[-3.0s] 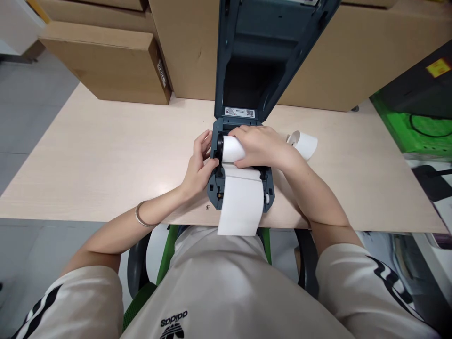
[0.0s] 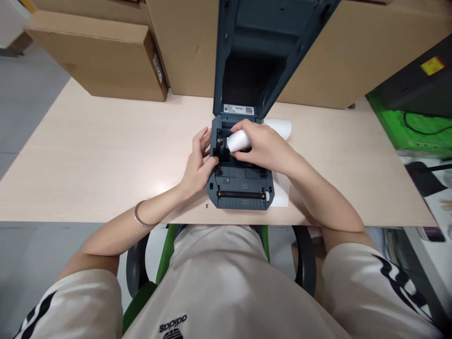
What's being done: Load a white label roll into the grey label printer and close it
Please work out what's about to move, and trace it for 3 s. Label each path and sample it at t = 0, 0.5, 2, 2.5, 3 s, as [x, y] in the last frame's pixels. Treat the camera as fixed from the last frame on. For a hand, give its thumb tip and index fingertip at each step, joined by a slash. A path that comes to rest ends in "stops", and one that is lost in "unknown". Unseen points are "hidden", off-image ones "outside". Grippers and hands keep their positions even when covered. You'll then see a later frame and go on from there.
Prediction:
small white label roll: [239, 141] [236, 153] stops
left hand: [218, 162]/[207, 129] [219, 161]/[207, 127] [222, 160]/[210, 126] [240, 234]/[243, 218] [242, 229]/[245, 236]
right hand: [235, 152]/[230, 134] [253, 186]/[266, 148] [241, 248]/[231, 237] [425, 61]/[396, 34] outside

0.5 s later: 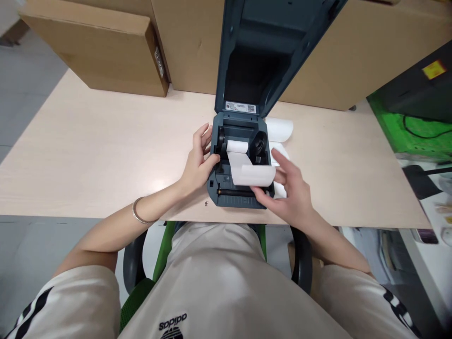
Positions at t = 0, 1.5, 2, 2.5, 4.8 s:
grey label printer with hinged lid: [242, 115] [242, 115] [242, 115] [246, 111] [247, 151]
small white label roll: [238, 151] [239, 151] [239, 150] [238, 151] [241, 212]
left hand: [220, 159]/[208, 124] [223, 158]/[211, 123] [239, 232]/[243, 216] [241, 227]/[244, 235] unknown
right hand: [253, 184]/[268, 146] [241, 246]/[230, 235] [433, 61]/[406, 33] outside [255, 199]/[236, 155]

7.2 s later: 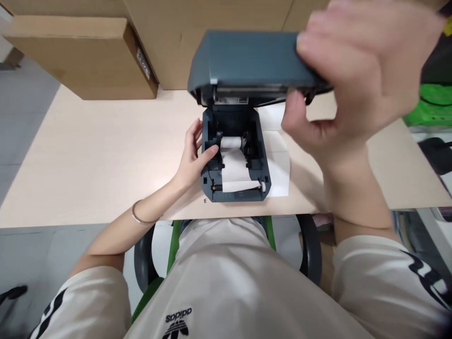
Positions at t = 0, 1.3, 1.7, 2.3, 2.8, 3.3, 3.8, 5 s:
grey label printer with hinged lid: [239, 113] [232, 107] stops
large white label roll: [273, 118] [273, 118] [273, 118] [273, 118] [273, 118] [273, 118] [279, 121] [229, 135]
small white label roll: [231, 145] [230, 138] [300, 116] [307, 133] [309, 139] [300, 114] stops
left hand: [212, 154]/[199, 120] [208, 148]/[213, 124] [210, 148]/[216, 126] [208, 149]/[214, 125] stops
right hand: [292, 89]/[272, 38] [221, 140]/[218, 138] [291, 134]/[300, 115] unknown

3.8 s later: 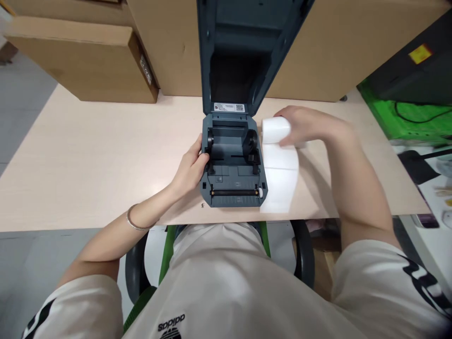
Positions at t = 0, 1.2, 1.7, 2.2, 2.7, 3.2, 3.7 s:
grey label printer with hinged lid: [232, 115] [232, 115] [232, 115] [232, 115] [232, 114] [241, 147] [236, 154]
large white label roll: [276, 131] [229, 142] stops
left hand: [207, 154]/[212, 130] [207, 154]/[211, 131] [208, 154]/[214, 131] [209, 146]/[212, 131] [184, 135]/[215, 131] [186, 128]/[217, 132] [213, 165]/[197, 121]
right hand: [280, 144]/[272, 127] [236, 157]/[228, 140] [217, 197]/[216, 162] [222, 210]/[215, 179] outside [251, 174]/[231, 121] [245, 201]/[237, 136]

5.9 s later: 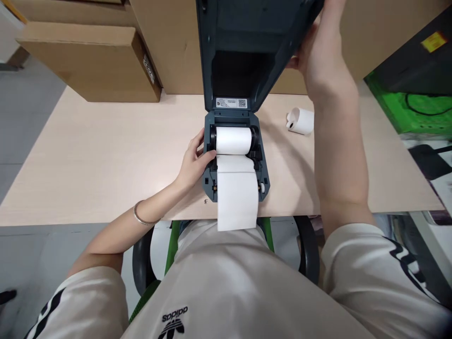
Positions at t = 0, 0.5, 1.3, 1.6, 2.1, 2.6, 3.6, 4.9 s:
large white label roll: [234, 140] [234, 140] [248, 134] [296, 135] [281, 140] stops
small white label roll: [301, 121] [301, 121] [301, 121] [301, 121] [301, 121] [298, 120] [227, 143] [234, 154]

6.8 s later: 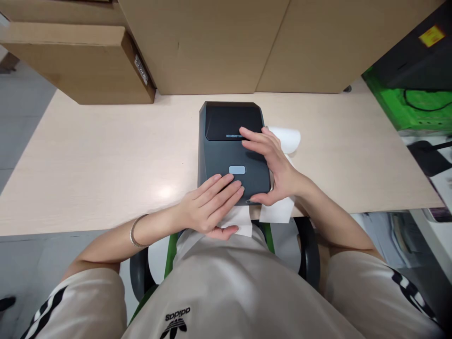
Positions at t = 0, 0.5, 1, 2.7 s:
grey label printer with hinged lid: [234, 153] [235, 152] [235, 153] [229, 113]
left hand: [238, 237]/[251, 200] [224, 219]/[246, 195] [225, 210]/[238, 167] [207, 154]/[208, 126]
right hand: [247, 202]/[239, 144] [247, 205]/[241, 160] [245, 207]/[238, 172] outside

